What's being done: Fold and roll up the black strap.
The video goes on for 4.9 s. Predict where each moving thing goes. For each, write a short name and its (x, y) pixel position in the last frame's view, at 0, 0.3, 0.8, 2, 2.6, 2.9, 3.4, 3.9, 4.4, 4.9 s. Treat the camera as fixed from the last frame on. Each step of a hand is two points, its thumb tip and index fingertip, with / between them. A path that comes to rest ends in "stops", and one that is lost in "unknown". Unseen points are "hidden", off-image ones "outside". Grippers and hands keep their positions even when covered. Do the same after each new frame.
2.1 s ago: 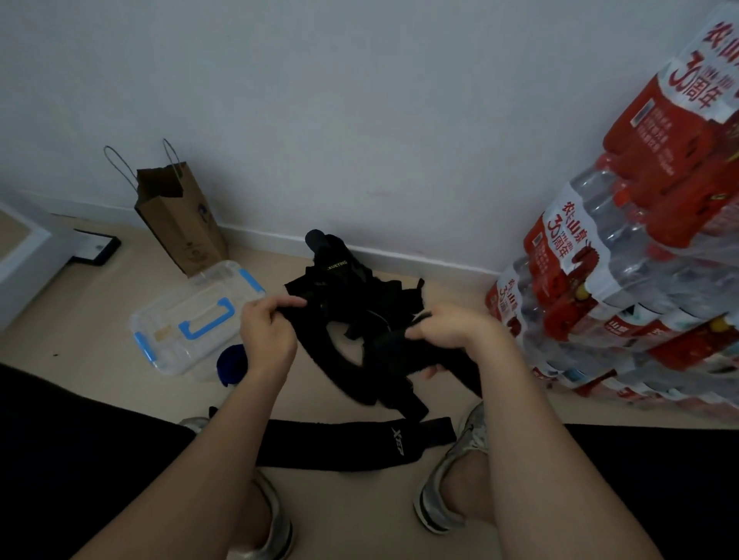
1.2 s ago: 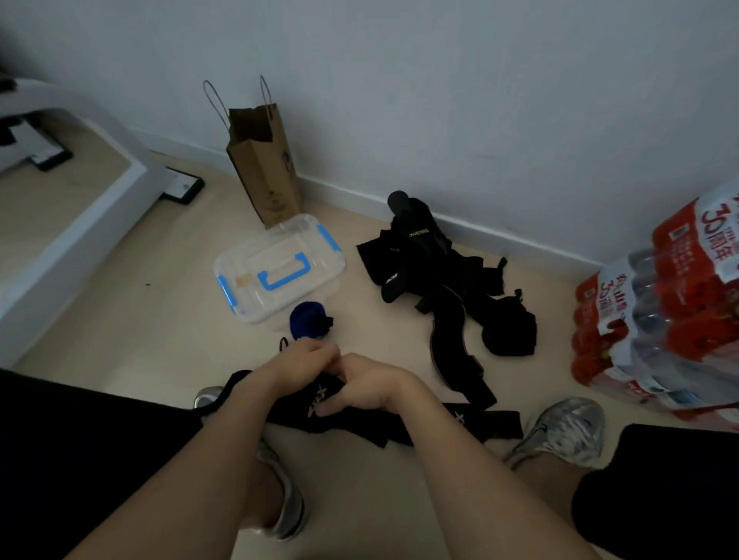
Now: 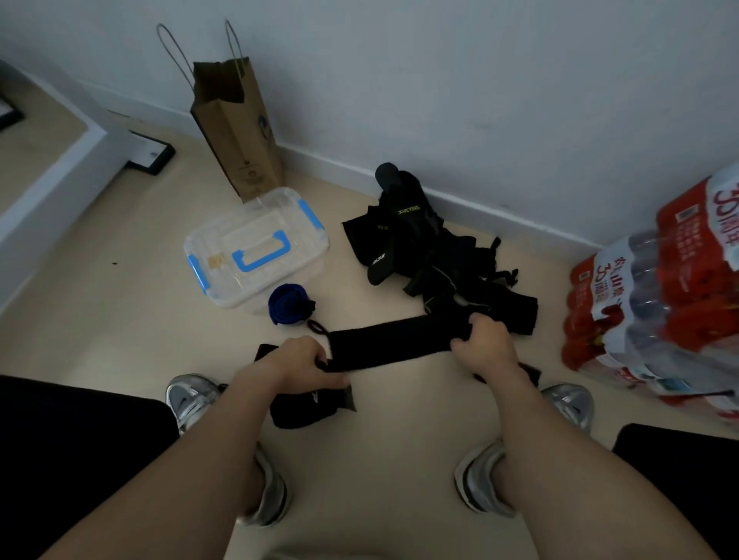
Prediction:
black wrist strap with thumb loop: (404, 338) (448, 386) (501, 449) (459, 462) (457, 473) (443, 510) (446, 482) (442, 488) (444, 494) (454, 504)
black wrist strap with white logo: (303, 402) (309, 410) (347, 405) (320, 402) (341, 388) (344, 398) (341, 393) (350, 394) (351, 387) (345, 375)
left hand: (344, 379)/(319, 380) (333, 394)/(323, 390) (393, 397)/(416, 349) (415, 374)/(405, 354) (388, 355)/(404, 358) (393, 382)/(397, 355) (382, 366)/(399, 356) (392, 374)/(408, 364) (391, 361)/(408, 354) (390, 353)/(404, 345)
right hand: (458, 342)/(465, 336) (435, 360)/(452, 347) (434, 350)/(430, 347) (407, 363)/(407, 375) (415, 348)/(403, 338) (419, 374)/(391, 362) (435, 388)/(404, 379) (423, 355)/(400, 346) (415, 355)/(392, 346) (416, 372)/(388, 342)

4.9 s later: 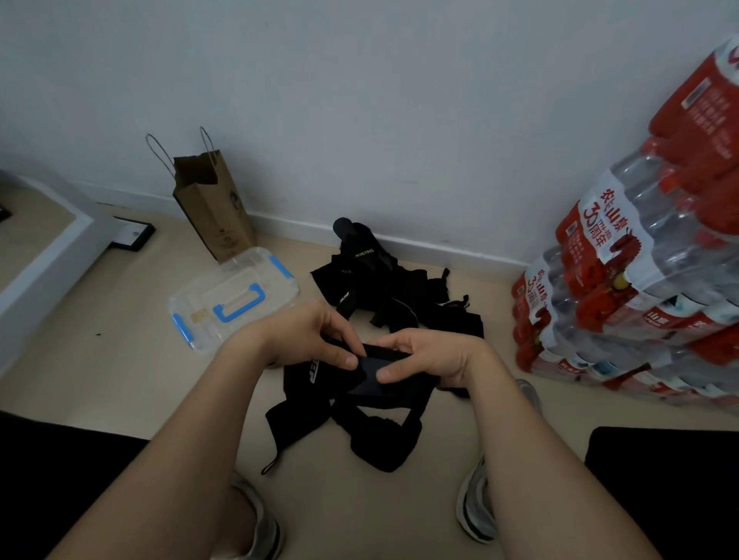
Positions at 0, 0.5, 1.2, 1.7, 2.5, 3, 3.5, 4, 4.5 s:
black wrist strap with thumb loop: (390, 433) (404, 417) (401, 400) (396, 369) (436, 278) (442, 256) (428, 268) (425, 263) (400, 275)
black wrist strap with white logo: (318, 387) (309, 387) (313, 390) (347, 374) (371, 353) (398, 390) (376, 412) (375, 449) (370, 455)
left hand: (353, 362)/(363, 354) (373, 347)/(369, 353) (360, 358)/(342, 351) (369, 319)/(368, 309) (366, 298)/(371, 311) (386, 386)/(399, 347) (382, 338)/(381, 334) (368, 337)/(369, 354) (360, 388)/(354, 394)
right hand: (376, 374)/(352, 357) (370, 359)/(366, 362) (379, 372)/(377, 365) (387, 284)/(403, 316) (452, 255)/(425, 227) (452, 213)/(443, 185) (451, 213)/(457, 181) (445, 216)/(481, 160) (410, 236)/(425, 162)

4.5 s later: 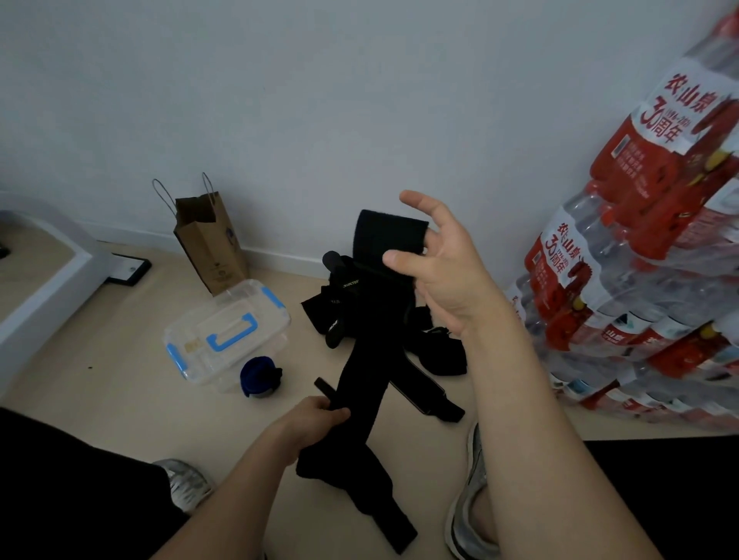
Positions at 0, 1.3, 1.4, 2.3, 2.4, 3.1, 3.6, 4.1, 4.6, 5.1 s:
black wrist strap with thumb loop: (381, 300) (366, 217) (369, 202) (361, 192) (361, 192) (368, 186) (369, 193) (363, 164) (369, 165) (369, 164)
black wrist strap with white logo: (358, 476) (358, 365) (361, 347) (359, 311) (352, 312) (354, 305) (358, 309) (348, 295) (358, 299) (368, 296)
left hand: (347, 409)/(342, 416) (354, 126)/(368, 133) (358, 105)/(371, 122) (363, 133)/(361, 124) (366, 128)/(369, 121) (362, 125)/(373, 120) (362, 133)/(369, 123) (352, 106)/(356, 113) (356, 113)/(367, 101) (363, 120)/(369, 119)
right hand: (386, 264)/(398, 203) (383, 122)/(370, 112) (384, 113)/(373, 98) (368, 126)/(373, 121) (376, 127)/(375, 122) (378, 128)/(380, 137) (377, 130)/(375, 136) (389, 83)/(385, 136) (383, 113)/(375, 93) (383, 102)/(380, 127)

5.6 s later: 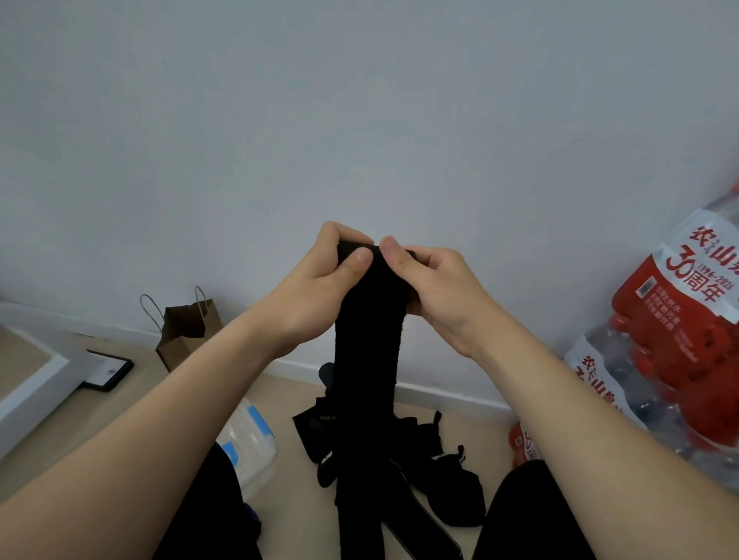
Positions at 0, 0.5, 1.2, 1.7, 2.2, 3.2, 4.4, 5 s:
black wrist strap with thumb loop: (371, 318) (372, 313) (367, 315) (367, 301) (375, 297) (370, 285) (372, 266) hidden
black wrist strap with white logo: (360, 508) (363, 504) (345, 496) (366, 475) (371, 464) (356, 417) (371, 362) (372, 321)
left hand: (359, 252)/(366, 252) (363, 254)/(368, 268) (368, 280)/(376, 262) (369, 253)/(375, 260) (378, 280)/(376, 261) (371, 257)/(377, 267) (374, 294)/(383, 246) (373, 278)/(381, 253)
right hand: (383, 247)/(371, 264) (378, 264)/(377, 246) (396, 251)/(382, 292) (390, 270)/(391, 244) (403, 265)/(397, 250) (393, 279)/(396, 253) (397, 271)/(375, 269) (397, 255)/(386, 255)

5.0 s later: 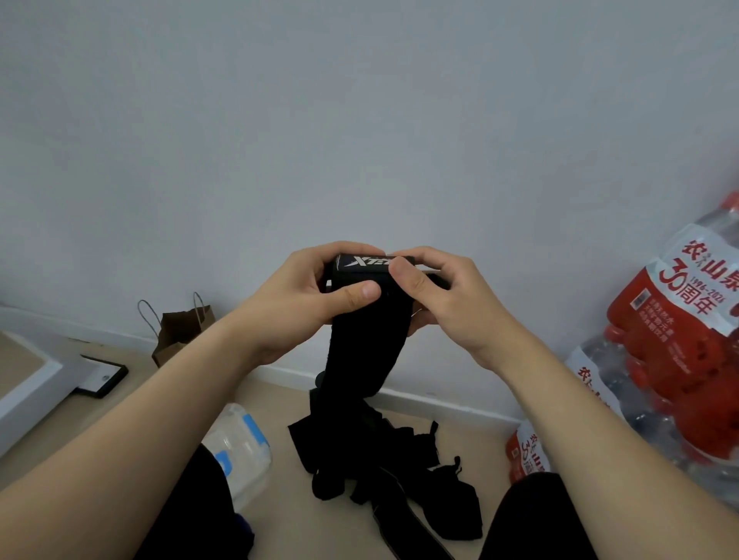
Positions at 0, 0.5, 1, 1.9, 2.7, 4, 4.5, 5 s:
black wrist strap with white logo: (369, 329) (367, 323) (382, 299) (411, 296) (385, 323) (403, 314) (419, 285) (409, 291)
left hand: (371, 287)/(379, 262) (375, 269)/(378, 258) (387, 239)/(383, 245) (414, 255)/(410, 258) (385, 252)/(376, 274) (381, 281)/(416, 264) (409, 299)/(421, 227) (403, 312)/(429, 285)
right hand: (395, 265)/(384, 264) (386, 274)/(395, 261) (402, 263)/(398, 246) (434, 253)/(429, 255) (404, 282)/(396, 273) (399, 279)/(403, 268) (392, 279)/(426, 268) (388, 291)/(394, 284)

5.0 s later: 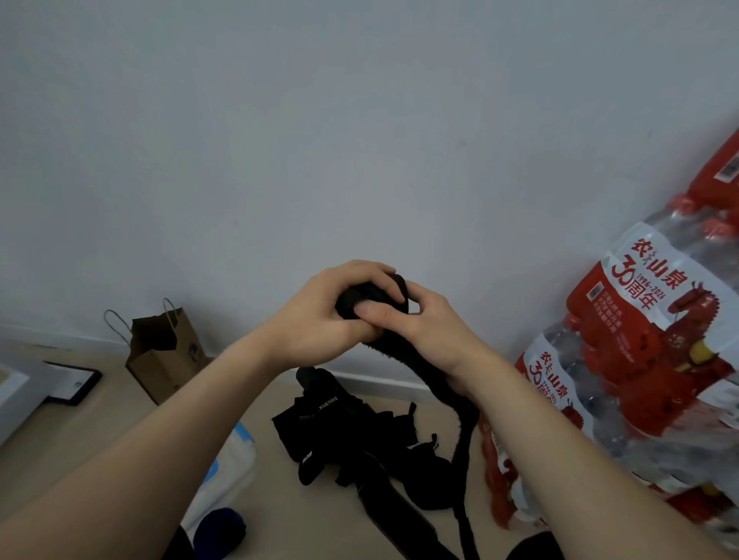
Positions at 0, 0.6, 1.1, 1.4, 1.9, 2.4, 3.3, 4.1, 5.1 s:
black wrist strap with white logo: (379, 306) (372, 302) (367, 298) (360, 302) (367, 294) (357, 278) (406, 271) (361, 273) (383, 282)
left hand: (375, 327)/(398, 300) (363, 321)/(362, 302) (377, 287)/(378, 287) (364, 268)/(354, 274) (381, 272)/(357, 262) (355, 260)/(351, 255) (381, 256)/(366, 260) (365, 266)/(362, 245) (373, 248)/(379, 266)
right hand: (358, 310)/(365, 295) (440, 281)/(416, 270) (408, 285)/(409, 268) (374, 283)/(366, 278) (349, 318)/(377, 274) (414, 285)/(393, 276) (395, 268)/(400, 281) (377, 321)/(370, 287) (392, 259)/(396, 267)

